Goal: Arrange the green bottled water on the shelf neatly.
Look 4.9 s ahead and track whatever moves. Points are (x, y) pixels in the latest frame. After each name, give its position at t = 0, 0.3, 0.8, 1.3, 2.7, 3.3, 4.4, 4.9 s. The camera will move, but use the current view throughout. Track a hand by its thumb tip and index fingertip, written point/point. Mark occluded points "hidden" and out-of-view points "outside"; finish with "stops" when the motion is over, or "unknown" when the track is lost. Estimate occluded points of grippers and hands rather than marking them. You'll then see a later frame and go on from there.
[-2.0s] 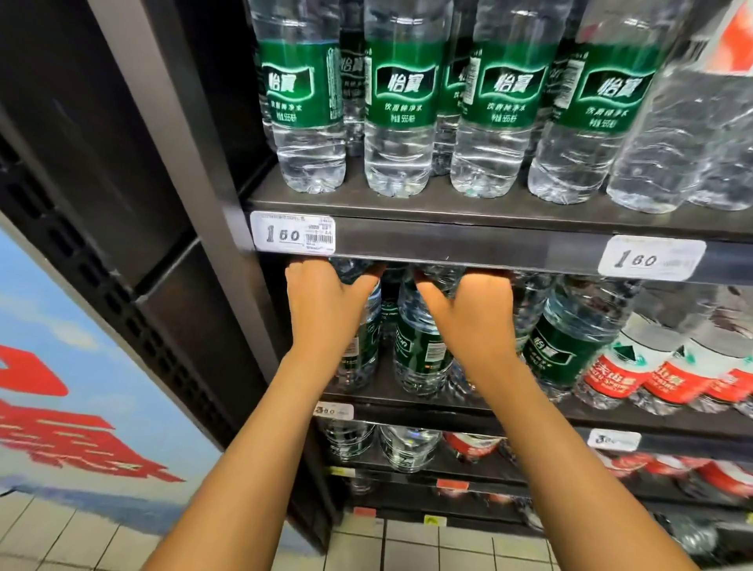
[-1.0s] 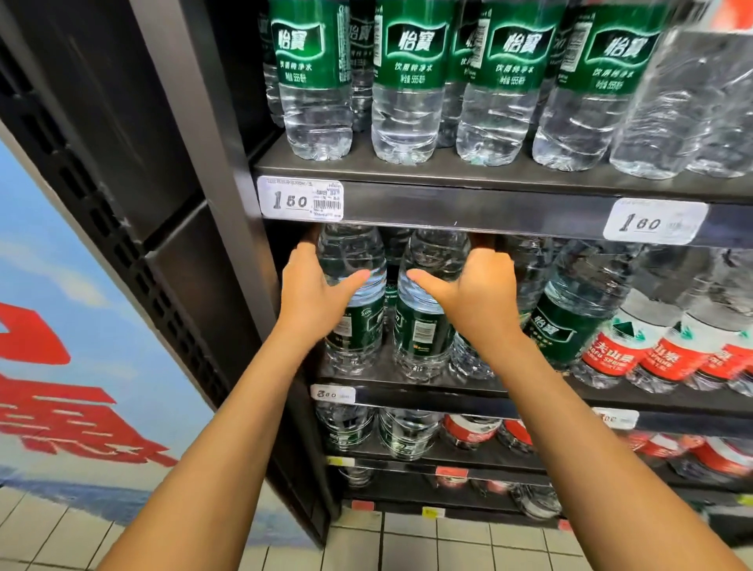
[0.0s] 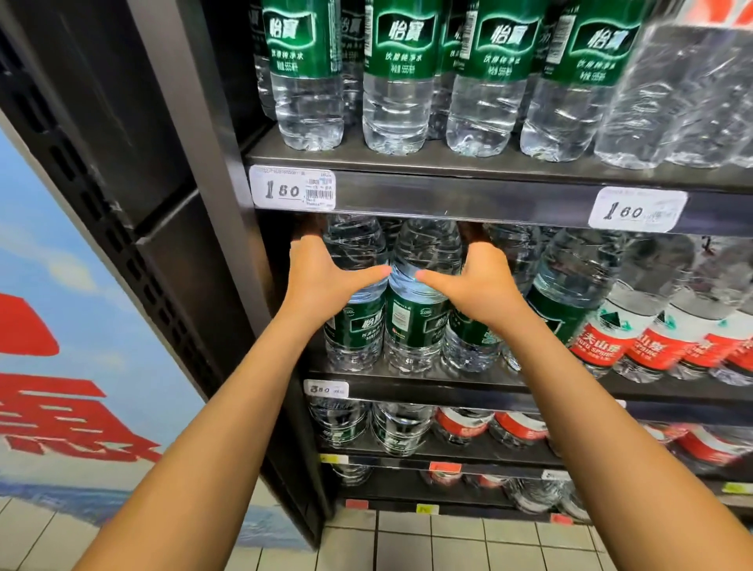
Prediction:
large green-label water bottle: (485, 318) (485, 318) (485, 318) (485, 318) (485, 318) (485, 318) (556, 301) (546, 300)
large green-label water bottle: (565, 297) (565, 297) (565, 297) (565, 297) (565, 297) (565, 297) (576, 309) (569, 307)
left hand: (392, 267)/(344, 257) (367, 278)/(338, 247) (370, 269)/(334, 246) (359, 266)/(337, 251) (371, 263)/(332, 244) (487, 286)/(463, 250) (545, 249)/(508, 260) (543, 255)/(497, 272)
right hand: (417, 271)/(461, 277) (402, 273)/(464, 272) (411, 280)/(451, 257) (404, 277)/(451, 270) (413, 272)/(454, 275) (560, 296)/(590, 263) (558, 264)/(621, 295) (571, 265)/(586, 266)

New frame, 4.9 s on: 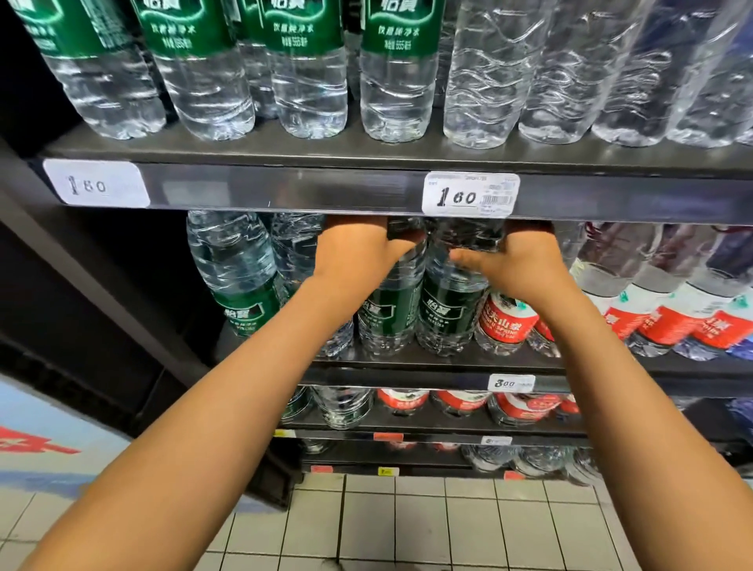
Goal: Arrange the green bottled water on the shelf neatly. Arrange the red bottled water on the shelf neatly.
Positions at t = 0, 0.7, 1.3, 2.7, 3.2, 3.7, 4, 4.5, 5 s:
large red-label water bottle: (514, 306) (514, 306) (514, 306) (514, 306) (514, 306) (551, 293) (542, 295) stops
left hand: (420, 238)/(365, 259) (416, 247)/(365, 268) (416, 250)/(368, 263) (401, 256)/(372, 263) (502, 290)/(482, 261) (577, 247)/(554, 261) (569, 239)/(552, 266) (575, 238)/(550, 263) (565, 240)/(542, 263)
right hand: (451, 247)/(475, 247) (441, 243)/(485, 282) (448, 247)/(496, 274) (465, 255)/(505, 267) (617, 291)/(653, 259) (647, 263)/(679, 257) (619, 248)/(658, 270) (606, 246)/(637, 255) (618, 243)/(646, 254)

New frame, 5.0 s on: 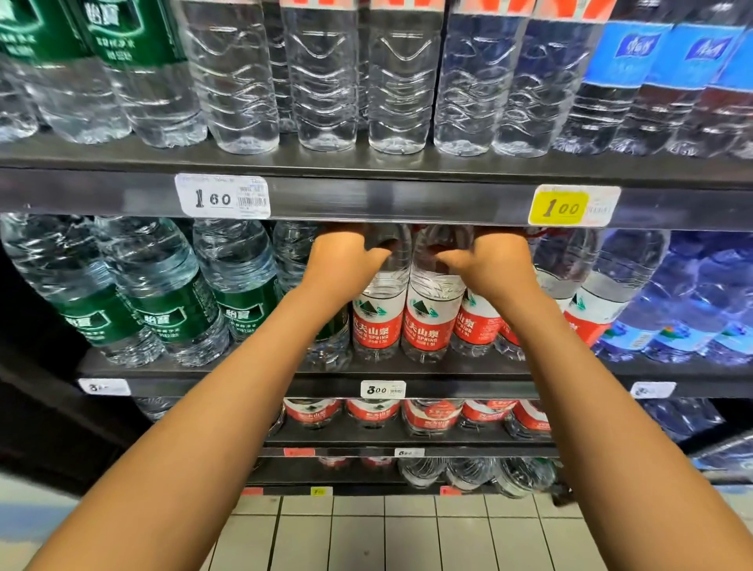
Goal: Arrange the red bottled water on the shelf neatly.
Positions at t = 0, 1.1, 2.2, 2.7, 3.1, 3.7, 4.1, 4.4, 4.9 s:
large red-label water bottle: (434, 297) (440, 296) (439, 296) (469, 298) stops
large red-label water bottle: (480, 312) (480, 312) (480, 312) (480, 312) (480, 312) (498, 294) stops
large red-label water bottle: (553, 285) (553, 285) (553, 285) (553, 285) (553, 285) (548, 300) (543, 301) (548, 300) (551, 299)
left hand: (389, 244)/(354, 266) (391, 242)/(357, 269) (389, 247)/(354, 273) (431, 279)/(404, 248) (540, 284)/(511, 259) (525, 242)/(503, 253) (525, 237)/(493, 245) (516, 239)/(491, 246) (524, 247)/(489, 256)
right hand: (439, 246)/(473, 257) (442, 249)/(482, 274) (442, 250)/(487, 276) (537, 268)/(561, 244) (603, 284)/(630, 259) (560, 254)/(591, 282) (568, 251)/(578, 258) (563, 248)/(597, 272) (565, 250)/(597, 274)

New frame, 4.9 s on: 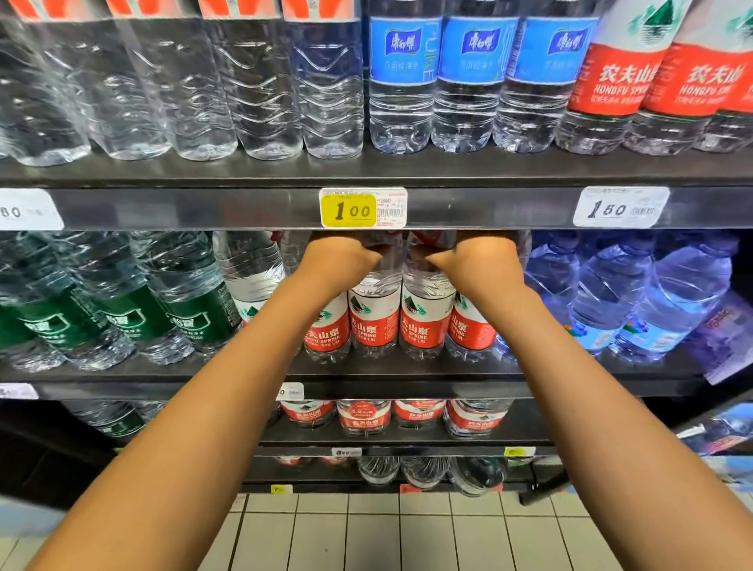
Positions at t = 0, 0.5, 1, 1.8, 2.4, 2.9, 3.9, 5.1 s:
large red-label water bottle: (375, 297) (376, 297) (377, 298) (376, 298) (383, 283) stops
large red-label water bottle: (426, 299) (427, 297) (428, 298) (428, 298) (445, 306) stops
large red-label water bottle: (475, 308) (475, 308) (475, 308) (475, 308) (475, 308) (513, 297) (502, 300) (497, 299)
blue-tinted Ganten water bottle: (548, 285) (548, 285) (548, 285) (548, 285) (548, 285) (548, 285) (545, 303) (544, 301)
left hand: (383, 247)/(358, 257) (399, 242)/(364, 238) (395, 241)/(369, 235) (388, 243)/(366, 239) (424, 276)/(402, 249) (514, 273)/(489, 271) (519, 231)/(491, 240) (498, 240)/(479, 245)
right hand: (424, 250)/(459, 273) (428, 246)/(450, 250) (437, 249)/(453, 248) (436, 247)/(456, 270) (522, 292)/(550, 256) (579, 291)/(609, 279) (553, 279)/(561, 273) (544, 277)/(562, 265)

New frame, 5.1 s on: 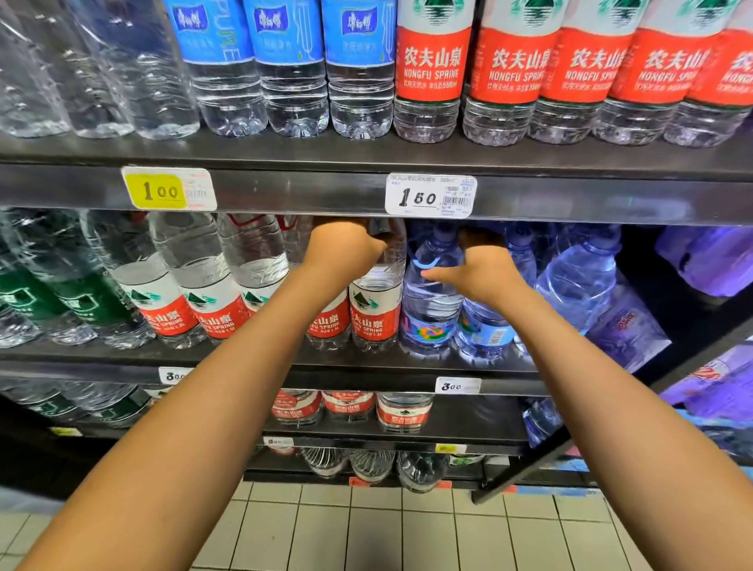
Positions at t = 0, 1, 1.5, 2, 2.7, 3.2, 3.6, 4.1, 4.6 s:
blue-tinted Ganten water bottle: (432, 294) (431, 294) (431, 294) (432, 291) (431, 292) (433, 294) (433, 292) (443, 281) (443, 281)
left hand: (369, 230)/(360, 235) (390, 231)/(357, 243) (384, 224)/(370, 225) (387, 230)/(350, 260) (388, 229)/(357, 253) (383, 230)/(352, 262) (388, 228)/(354, 260) (391, 236)/(370, 250) (522, 288)/(504, 257)
right hand: (422, 270)/(447, 258) (427, 268)/(461, 284) (423, 271)/(458, 272) (430, 273)/(450, 253) (419, 271)/(460, 259) (434, 274)/(451, 239) (435, 272)/(448, 241) (464, 282)/(474, 241) (616, 289)/(631, 273)

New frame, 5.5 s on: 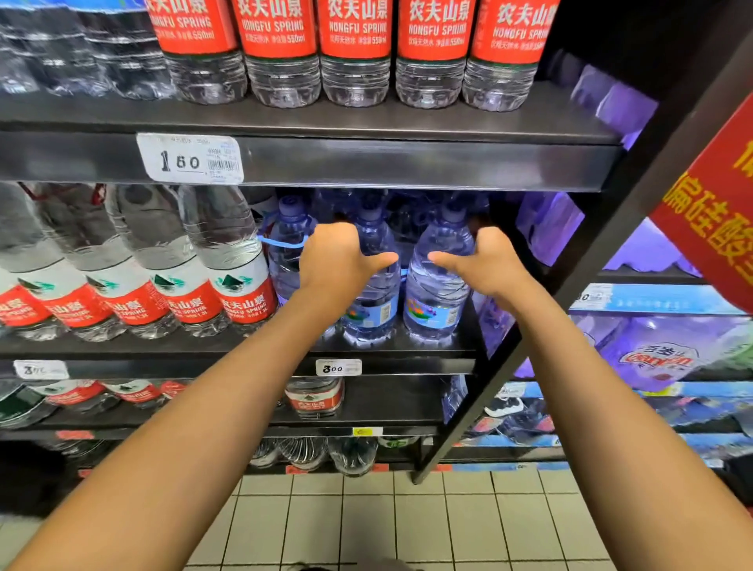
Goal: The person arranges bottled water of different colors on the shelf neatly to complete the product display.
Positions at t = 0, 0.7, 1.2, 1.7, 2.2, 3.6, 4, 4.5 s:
left hand: (395, 257)/(344, 258) (400, 255)/(345, 251) (393, 253)/(338, 255) (383, 264)/(338, 255) (385, 265)/(347, 255) (390, 266)/(342, 257) (390, 263)/(335, 253) (370, 252)/(327, 258)
right hand: (430, 256)/(461, 266) (428, 253)/(477, 261) (437, 252)/(482, 262) (428, 249)/(465, 242) (425, 253)/(464, 249) (434, 257)/(456, 247) (433, 251)/(459, 243) (431, 257)/(467, 255)

